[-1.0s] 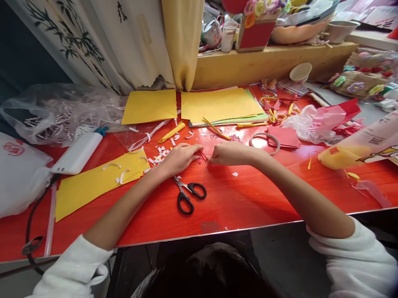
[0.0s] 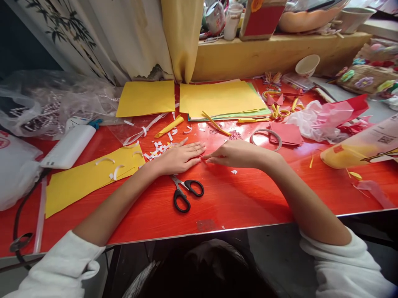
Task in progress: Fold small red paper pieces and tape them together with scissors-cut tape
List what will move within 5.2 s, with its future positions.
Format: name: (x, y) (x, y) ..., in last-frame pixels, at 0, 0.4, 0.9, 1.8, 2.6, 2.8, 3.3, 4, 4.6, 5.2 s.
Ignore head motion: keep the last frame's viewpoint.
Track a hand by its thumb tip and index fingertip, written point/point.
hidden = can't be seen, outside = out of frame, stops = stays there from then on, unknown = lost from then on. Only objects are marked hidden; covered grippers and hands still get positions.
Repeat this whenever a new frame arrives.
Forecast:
roll of white tape: (266, 139) (266, 139) (266, 139) (266, 139) (266, 139) (266, 139) (266, 139) (266, 139) (249, 136) (217, 152)
left hand: (201, 160)/(208, 152) (197, 161)/(206, 145) (186, 154)/(198, 143) (194, 151)/(198, 142) (192, 149)/(196, 142) (192, 149)/(195, 142) (193, 150)/(195, 146) (193, 149)/(195, 143) (192, 147)/(196, 138) (207, 158)/(208, 139)
right hand: (209, 160)/(212, 163) (203, 170)/(193, 162) (204, 167)/(195, 168) unknown

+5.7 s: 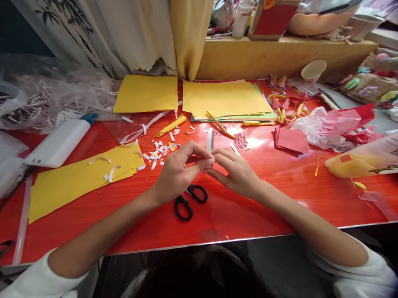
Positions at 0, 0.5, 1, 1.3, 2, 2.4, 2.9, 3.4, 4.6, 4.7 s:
roll of white tape: (210, 147) (231, 138) (246, 140) (230, 166) (260, 179) (246, 185) (237, 178) (242, 185) (246, 185) (246, 185)
folded red paper piece: (201, 158) (201, 158) (201, 158) (201, 158) (198, 163) (199, 161) (203, 159) (204, 166) (204, 172) (204, 172)
left hand: (212, 162)/(210, 158) (206, 154)/(207, 156) (201, 150)/(206, 149) (198, 147)/(204, 145) (198, 159)/(196, 155) (197, 159)/(194, 158) (203, 158)/(205, 159) (200, 166)/(213, 162) (197, 174)/(215, 167) (198, 175)/(215, 167)
right hand: (206, 171)/(208, 169) (220, 152)/(216, 154) (213, 158)/(227, 136) (221, 153)/(215, 149) (233, 159)/(229, 162) (224, 171)/(228, 175) (216, 163)/(222, 170) (215, 170)/(222, 177) stops

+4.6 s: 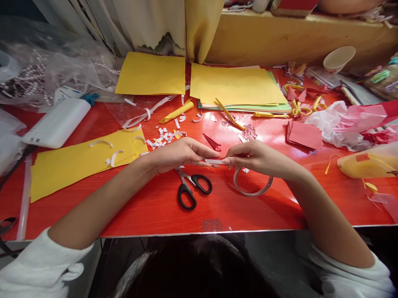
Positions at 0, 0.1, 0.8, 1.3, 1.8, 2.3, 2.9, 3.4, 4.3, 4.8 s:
roll of white tape: (253, 178) (253, 178) (250, 179) (251, 179) (253, 179) (254, 179) (255, 182) (256, 183) stops
folded red paper piece: (211, 161) (211, 162) (212, 162) (212, 161) (213, 161) (216, 162) (216, 164) (217, 165) stops
left hand: (204, 164)/(223, 157) (204, 164)/(223, 157) (203, 166)/(221, 157) (204, 166)/(222, 157) (212, 156)/(224, 157) (211, 165)/(221, 160) stops
right hand: (223, 163)/(230, 170) (224, 163)/(230, 170) (223, 163)/(229, 171) (222, 162)/(229, 170) (222, 162)/(229, 170) (222, 162)/(230, 170) (223, 166)/(228, 173) (224, 167)/(228, 173) (226, 169)/(236, 176) (223, 168)/(236, 175)

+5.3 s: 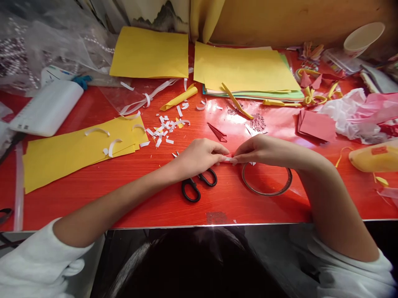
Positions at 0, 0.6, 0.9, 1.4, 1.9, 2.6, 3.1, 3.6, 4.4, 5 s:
roll of white tape: (267, 176) (270, 177) (267, 167) (266, 166) (267, 167) (263, 170) (242, 163) (240, 164) (274, 100) (267, 106)
folded red paper piece: (228, 158) (228, 160) (224, 153) (223, 151) (222, 153) (225, 158) (209, 148) (203, 149) (213, 121) (209, 129)
left hand: (228, 158)/(232, 157) (225, 156)/(230, 158) (219, 151)/(223, 153) (220, 151)/(223, 152) (219, 154)/(223, 156) (226, 160)/(217, 168) (214, 151)/(202, 157) (206, 152)/(194, 158) (210, 123)/(211, 120) (208, 129)/(199, 144)
right hand: (230, 161)/(240, 167) (233, 161)/(249, 170) (242, 153)/(240, 155) (240, 150)/(242, 156) (240, 153)/(241, 159) (239, 158)/(234, 160) (234, 148)/(221, 144) (222, 142)/(216, 150) (250, 128)/(241, 97) (247, 131)/(229, 118)

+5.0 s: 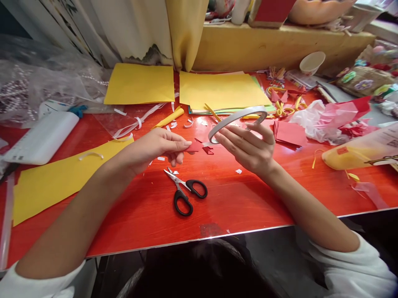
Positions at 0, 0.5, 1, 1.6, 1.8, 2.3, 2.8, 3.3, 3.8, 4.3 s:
roll of white tape: (238, 125) (226, 117) (206, 134) (196, 128) stops
black-handled scissors: (186, 191) (186, 191) (186, 191) (181, 193) (195, 189) (210, 154) (210, 156) (208, 156) (207, 154) (208, 153)
folded red paper piece: (194, 147) (193, 150) (194, 153) (190, 154) (189, 151) (186, 146) (181, 145) (187, 154) stops
left hand: (193, 147)/(187, 160) (195, 152)/(193, 157) (195, 157)/(192, 162) (193, 158)/(191, 163) (191, 155)/(190, 159) (186, 152)/(186, 151) (188, 140)/(187, 144) (196, 146)/(194, 150) stops
right hand: (229, 144)/(212, 135) (225, 140)/(209, 135) (216, 145)/(203, 143) (186, 200)/(188, 185) (203, 194)/(198, 184) (212, 169)/(201, 152) (206, 155)/(204, 165) (209, 155)/(205, 168) (210, 154)/(203, 167) (208, 153)/(202, 162)

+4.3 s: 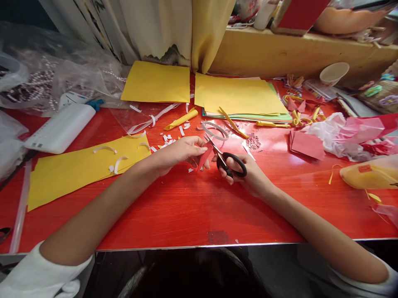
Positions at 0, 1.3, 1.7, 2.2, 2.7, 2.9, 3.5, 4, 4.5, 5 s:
roll of white tape: (215, 132) (215, 132) (215, 132) (204, 128) (186, 110) (176, 106) (191, 131) (195, 133) stops
black-handled scissors: (225, 158) (228, 160) (228, 164) (230, 164) (230, 167) (231, 168) (231, 169) (231, 170) (228, 162) (229, 159)
folded red paper piece: (205, 156) (186, 172) (186, 163) (185, 152) (185, 152) (185, 152) (185, 152) (187, 153) (194, 143) (206, 149)
left hand: (210, 149)/(207, 153) (193, 162)/(194, 164) (204, 147)/(211, 137) (199, 137)/(205, 129) (192, 126)/(203, 109) (184, 120)/(194, 96) (190, 137)/(193, 136) (181, 151)/(187, 155) (199, 141)/(198, 140) (209, 141)/(208, 146)
right hand: (225, 158)/(216, 166) (235, 155)/(209, 164) (237, 162)/(211, 173) (244, 171)/(202, 157) (249, 181)/(201, 157) (250, 180)/(201, 157) (254, 183)/(201, 163) (257, 182)/(202, 165) (231, 171)/(209, 160) (221, 167)/(216, 159)

